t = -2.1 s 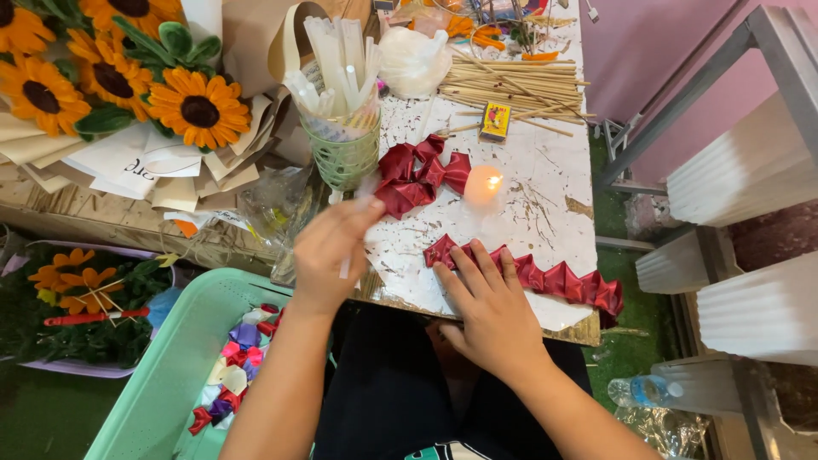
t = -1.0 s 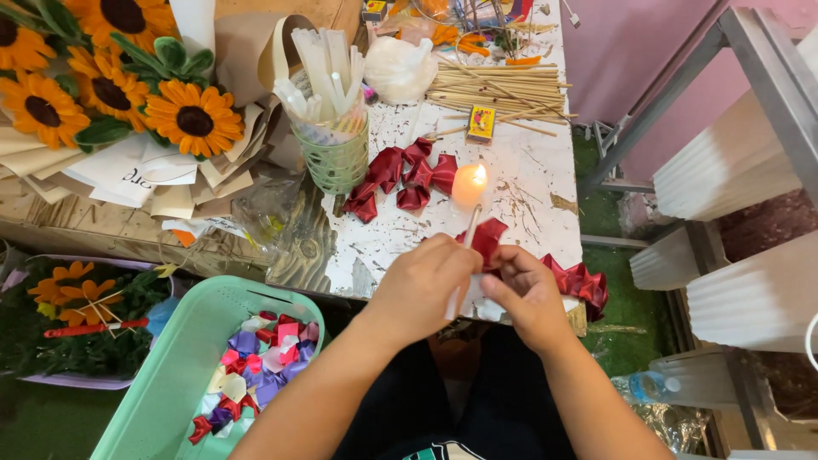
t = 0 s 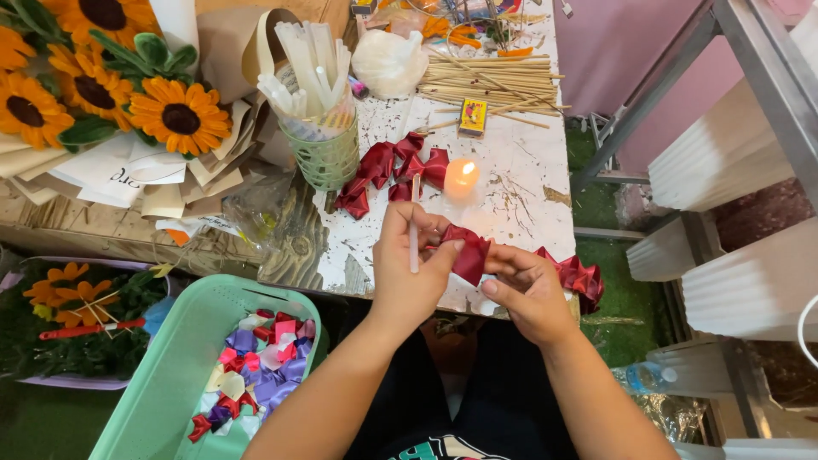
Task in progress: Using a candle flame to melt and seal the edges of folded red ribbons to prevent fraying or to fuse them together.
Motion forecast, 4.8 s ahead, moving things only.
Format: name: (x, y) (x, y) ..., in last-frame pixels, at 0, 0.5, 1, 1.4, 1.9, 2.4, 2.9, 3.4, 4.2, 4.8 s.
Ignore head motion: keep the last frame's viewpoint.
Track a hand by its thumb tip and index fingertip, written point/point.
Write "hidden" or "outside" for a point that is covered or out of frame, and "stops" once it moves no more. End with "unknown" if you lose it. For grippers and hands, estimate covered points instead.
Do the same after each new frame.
translucent glue stick: (414, 225) (429, 243) (449, 231) (453, 234) (449, 238) (454, 248) (340, 226) (327, 246) (353, 247) (367, 237)
chain of folded red ribbon petals: (560, 270) (560, 270) (560, 270) (560, 270) (560, 270) (560, 270) (560, 270) (498, 263) (501, 261) (495, 265)
folded red ribbon petal: (467, 253) (479, 253) (487, 248) (488, 255) (483, 255) (479, 245) (401, 235) (389, 241) (399, 246) (401, 247)
left hand: (455, 240)/(427, 226) (468, 256)/(441, 244) (489, 245)/(464, 236) (478, 248)/(464, 238) (475, 253)/(460, 244) (472, 278)/(469, 253) (386, 237)/(354, 221) (375, 247)/(339, 239) (384, 259)/(361, 243) (389, 253)/(374, 229)
right hand: (480, 289)/(479, 249) (490, 253)/(487, 249) (484, 249)/(481, 254) (504, 252)/(488, 259) (488, 257)/(481, 262) (466, 290)/(466, 289) (459, 289)/(466, 276) (425, 295)/(433, 263) (415, 317)/(419, 256) (411, 318)/(416, 262)

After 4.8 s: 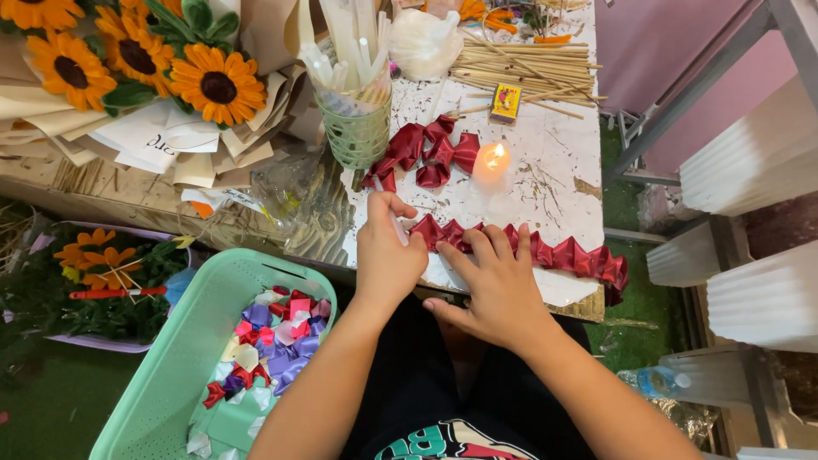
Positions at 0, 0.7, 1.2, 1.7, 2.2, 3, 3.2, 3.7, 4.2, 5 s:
translucent glue stick: (392, 220) (411, 212) (425, 221) (432, 227) (428, 223) (428, 216) (421, 186) (460, 155) (469, 171) (470, 171)
chain of folded red ribbon petals: (534, 250) (533, 253) (532, 240) (533, 236) (533, 238) (539, 240) stops
folded red ribbon petal: (426, 231) (447, 230) stops
left hand: (413, 237)/(400, 211) (433, 232)/(422, 214) (435, 237)/(435, 220) (441, 243)/(442, 230) (429, 238)/(436, 232) (439, 238)/(439, 224) (444, 194)/(442, 187) (482, 143)/(486, 155) (482, 170)/(485, 168) (482, 170)/(485, 168)
right hand: (431, 304)/(440, 248) (444, 298)/(467, 233) (440, 305)/(450, 251) (442, 304)/(448, 250) (446, 306)/(448, 247) (453, 305)/(443, 247) (452, 303)/(444, 246) (449, 299)/(444, 248) stops

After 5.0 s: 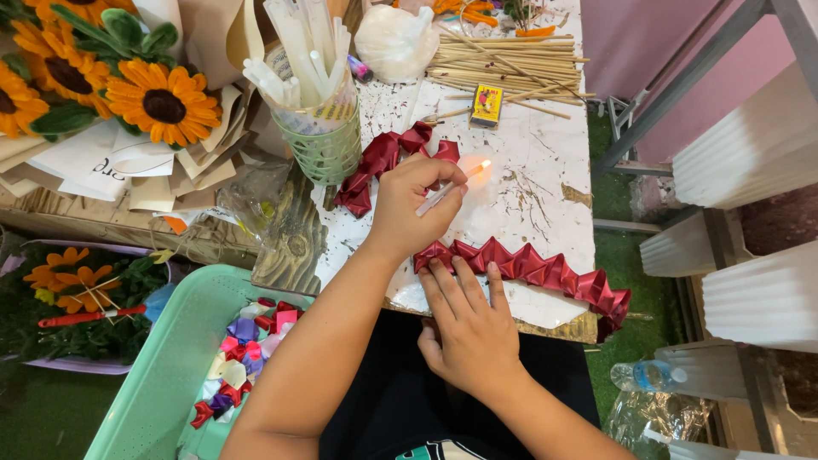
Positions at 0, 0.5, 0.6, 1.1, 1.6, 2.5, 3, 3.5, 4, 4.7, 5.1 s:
translucent glue stick: (446, 190) (445, 192) (442, 192) (376, 256) (395, 257) (368, 221) (355, 279) (332, 301) (463, 351) (438, 377) (444, 388)
chain of folded red ribbon petals: (525, 263) (525, 264) (526, 264) (525, 268) (524, 267) (527, 266) (530, 270) (540, 265) (558, 394) (498, 371) (500, 373)
folded red ribbon petal: (431, 256) (431, 256) (431, 255) (432, 255) (432, 255) (432, 252) (428, 259) (460, 252) (581, 343) (552, 386) (542, 377)
left hand: (459, 189)/(463, 187) (458, 190)/(462, 187) (456, 188)/(458, 184) (413, 256)/(387, 261) (409, 259)/(392, 259) (405, 226)/(385, 220) (382, 270)/(386, 263) (369, 283)/(359, 287) (544, 387)/(485, 351) (494, 371)/(460, 368) (499, 379)/(466, 378)
right hand: (433, 322)/(423, 271) (433, 323)/(423, 271) (433, 324)/(423, 272) (431, 324)/(420, 272) (432, 325)/(421, 275) (435, 325)/(423, 273) (438, 327)/(448, 261) (478, 272)/(474, 224) (544, 339)/(632, 303) (609, 395)/(590, 346) (574, 403)/(601, 362)

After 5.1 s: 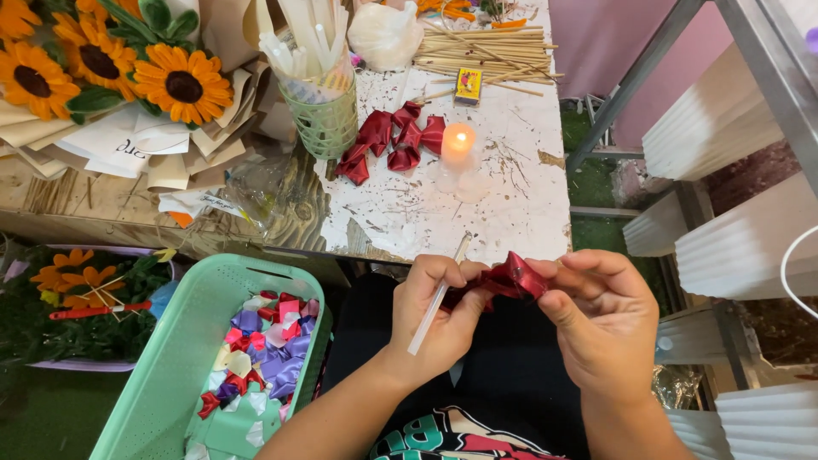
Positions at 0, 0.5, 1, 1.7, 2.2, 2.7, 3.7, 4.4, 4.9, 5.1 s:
translucent glue stick: (438, 295) (451, 314) (442, 308) (446, 277) (449, 275) (437, 263) (437, 250) (434, 256) (443, 238) (450, 243)
chain of folded red ribbon petals: (486, 284) (487, 297) (506, 337) (499, 340) (491, 346) (487, 348) (482, 328) (490, 332) (491, 312) (497, 310)
folded red ribbon petal: (519, 276) (543, 280) (537, 287) (530, 308) (523, 310) (507, 306) (508, 302) (511, 295) (504, 274) (508, 277)
left hand: (485, 287)/(457, 283) (500, 307)/(472, 298) (507, 299)/(470, 297) (512, 296)/(478, 277) (499, 303)/(475, 280) (493, 302)/(467, 267) (492, 302)/(461, 261) (495, 295)/(460, 267) (483, 272)/(460, 245) (483, 273)/(466, 249)
right hand: (547, 296)/(568, 264) (547, 292)/(593, 260) (540, 301)/(594, 264) (531, 314)/(582, 278) (527, 310)/(579, 276) (519, 313)/(559, 273) (517, 307)/(559, 270) (515, 300)/(568, 268) (513, 282)/(554, 250) (522, 287)/(553, 249)

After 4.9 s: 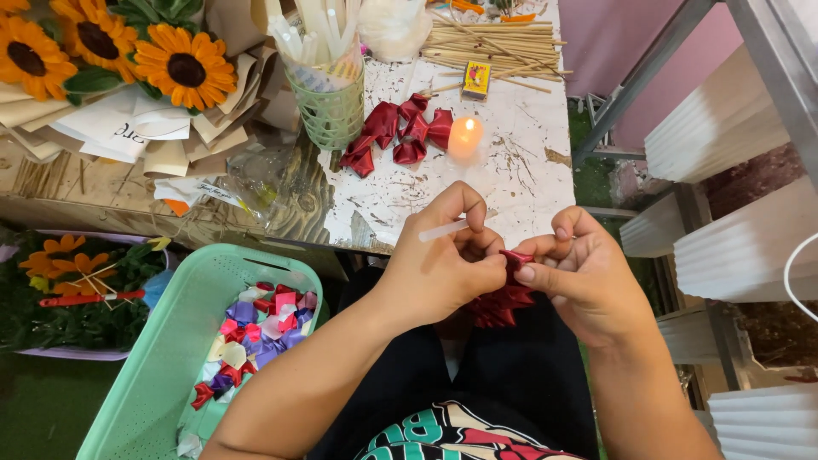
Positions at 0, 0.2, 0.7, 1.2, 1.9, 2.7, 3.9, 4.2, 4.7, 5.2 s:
translucent glue stick: (458, 226) (465, 232) (466, 235) (468, 227) (394, 205) (350, 205) (351, 206) (376, 201) (427, 225) (431, 253)
chain of folded red ribbon petals: (501, 303) (507, 301) (507, 289) (501, 298) (496, 247) (488, 211) (486, 212) (499, 234) (503, 264) (502, 296)
folded red ribbon petal: (516, 264) (521, 267) (521, 267) (526, 268) (510, 209) (494, 139) (495, 140) (514, 194) (512, 233) (511, 263)
left hand: (497, 262)/(475, 234) (498, 262)/(482, 238) (497, 260)/(486, 232) (501, 261)/(489, 227) (453, 212)/(419, 196) (386, 191)/(367, 198) (385, 195)/(367, 199) (423, 199)/(399, 195) (491, 234)/(452, 221) (487, 259)/(460, 246)
right hand: (523, 273)/(565, 243) (532, 279)/(563, 241) (549, 256)/(534, 228) (535, 255)/(528, 255) (520, 195)/(518, 196) (499, 126)/(498, 128) (501, 124)/(500, 131) (524, 184)/(522, 179) (527, 229)/(522, 225) (526, 253)/(523, 246)

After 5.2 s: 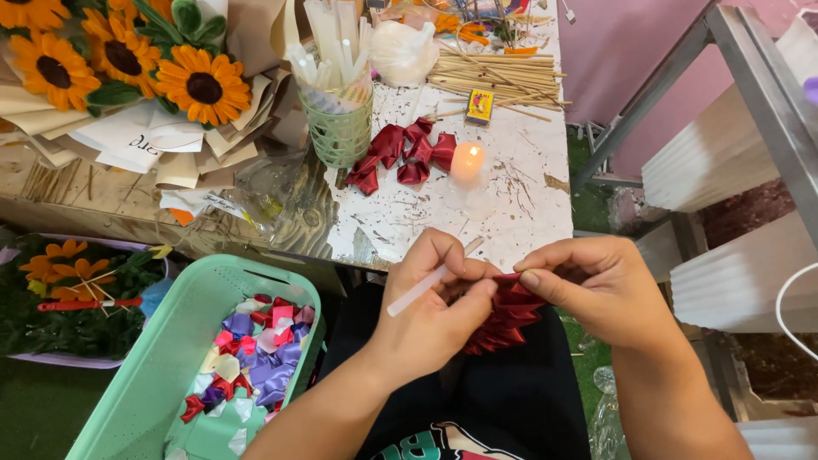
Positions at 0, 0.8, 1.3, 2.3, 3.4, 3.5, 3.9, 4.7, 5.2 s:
translucent glue stick: (435, 277) (409, 275) (371, 235) (416, 193) (430, 259) (430, 258) (426, 242) (424, 267) (421, 256)
chain of folded red ribbon petals: (502, 322) (485, 335) (542, 242) (503, 237) (523, 241) stops
folded red ribbon petal: (511, 290) (502, 304) (439, 221) (439, 232) (459, 236) stops
folded red ribbon petal: (413, 172) (413, 172) (413, 172) (418, 172) (432, 201) stops
folded red ribbon petal: (419, 151) (419, 151) (419, 151) (422, 150) hidden hidden (438, 246) (442, 243) (444, 241)
left hand: (489, 285)/(463, 272) (470, 290)/(433, 276) (414, 233)/(387, 227) (413, 184)/(419, 177) (443, 243)/(441, 245) (443, 242)/(441, 245) (432, 236)/(440, 239) (430, 258)/(434, 256) (433, 251)/(432, 254)
right hand: (527, 280)/(523, 273) (616, 328)/(491, 257) (519, 253)/(515, 230) (496, 247)/(494, 213) (485, 268)/(464, 258) (484, 264)/(463, 248) (463, 271)/(451, 243) (455, 274)/(447, 242) (447, 280)/(449, 239)

